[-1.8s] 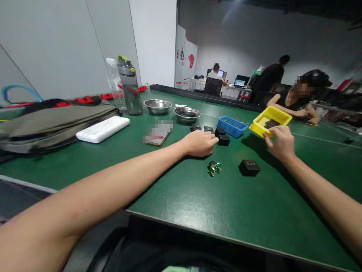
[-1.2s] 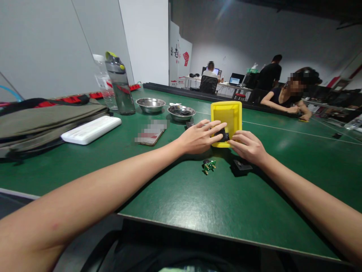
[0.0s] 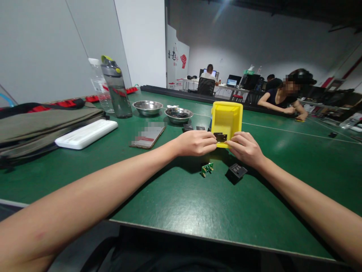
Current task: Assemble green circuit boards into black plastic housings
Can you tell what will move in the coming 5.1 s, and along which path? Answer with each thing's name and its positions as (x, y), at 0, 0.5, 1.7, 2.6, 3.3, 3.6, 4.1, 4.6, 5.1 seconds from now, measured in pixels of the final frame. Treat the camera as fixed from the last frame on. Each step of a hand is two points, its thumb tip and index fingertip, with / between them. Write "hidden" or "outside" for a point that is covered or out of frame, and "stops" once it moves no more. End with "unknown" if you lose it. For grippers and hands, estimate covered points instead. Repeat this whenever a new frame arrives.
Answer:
yellow plastic basket: (227, 123) (258, 125) (261, 136) stops
black housing with SPD lettering: (237, 172) (237, 172) (226, 153) (205, 140) (205, 143) (202, 139) (205, 144) (207, 148) (213, 151)
green circuit board: (207, 169) (207, 169) (207, 160) (206, 164) (226, 150) hidden hidden hidden hidden
flat black cover plate: (222, 138) (201, 149) hidden (205, 157) (205, 157) (213, 160) (218, 155) (222, 154) (222, 155)
flat black cover plate: (219, 136) (201, 146) hidden (207, 159) stops
left hand: (213, 149)/(212, 150) (203, 142)/(202, 142) (214, 167)/(204, 163) (200, 147)/(202, 138) (200, 149)/(200, 141) (197, 145)/(197, 137) (198, 149)/(200, 142) (198, 151)/(202, 145) (203, 155)/(209, 150)
right hand: (228, 145)/(223, 147) (250, 134)/(249, 136) (216, 155)/(219, 152) (211, 153)/(213, 143) (222, 153)/(220, 148) (212, 160)/(207, 154) (217, 160)/(215, 159) (218, 156)/(213, 149) (214, 158)/(213, 153)

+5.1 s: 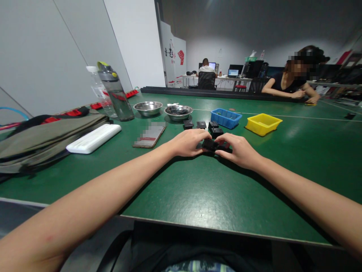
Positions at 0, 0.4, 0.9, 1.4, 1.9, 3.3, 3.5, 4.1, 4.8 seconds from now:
left hand: (205, 149)/(210, 144) (205, 146)/(204, 144) (209, 155)/(207, 141) (203, 149)/(208, 143) stops
right hand: (216, 152)/(215, 146) (215, 153)/(220, 153) (215, 157)/(210, 155) (221, 147)/(219, 145) (222, 149)/(218, 149) (223, 148)/(220, 147) (223, 147)/(220, 148) stops

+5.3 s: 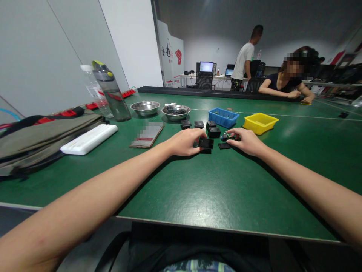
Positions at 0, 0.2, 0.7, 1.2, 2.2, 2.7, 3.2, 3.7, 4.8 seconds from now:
green circuit board: (226, 137) (226, 137) (222, 141) (227, 144) (222, 145) (221, 147) (221, 147) (223, 142) (226, 137)
right hand: (227, 141)/(225, 135) (227, 140)/(226, 137) (225, 141)/(223, 141) (229, 143)/(229, 144) (225, 143)/(221, 143) (223, 142)/(222, 145) (225, 145)/(221, 145) (224, 144)/(220, 143) (226, 141)/(224, 134)

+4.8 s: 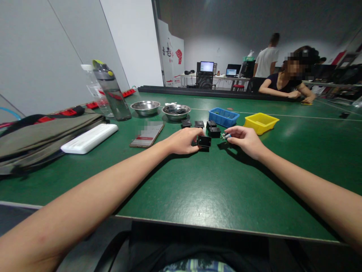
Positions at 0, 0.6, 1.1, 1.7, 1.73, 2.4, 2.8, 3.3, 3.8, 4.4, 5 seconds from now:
black housing with SPD lettering: (204, 141) (205, 142) (205, 142) (205, 142) (205, 142) (202, 138) (206, 141) (207, 138) (213, 140) stops
left hand: (198, 147)/(203, 141) (199, 147)/(203, 141) (199, 147)/(204, 141) (200, 147)/(203, 141) (200, 147)/(203, 141) (201, 146)/(203, 137) (204, 147)/(204, 142) (206, 145)/(206, 138) (212, 148)/(211, 141) stops
right hand: (226, 141)/(224, 134) (223, 145)/(219, 141) (223, 146)/(219, 141) (222, 146)/(219, 142) (222, 146)/(219, 142) (223, 146)/(219, 142) (223, 147)/(218, 142) (222, 146)/(219, 138) (218, 148)/(217, 140) stops

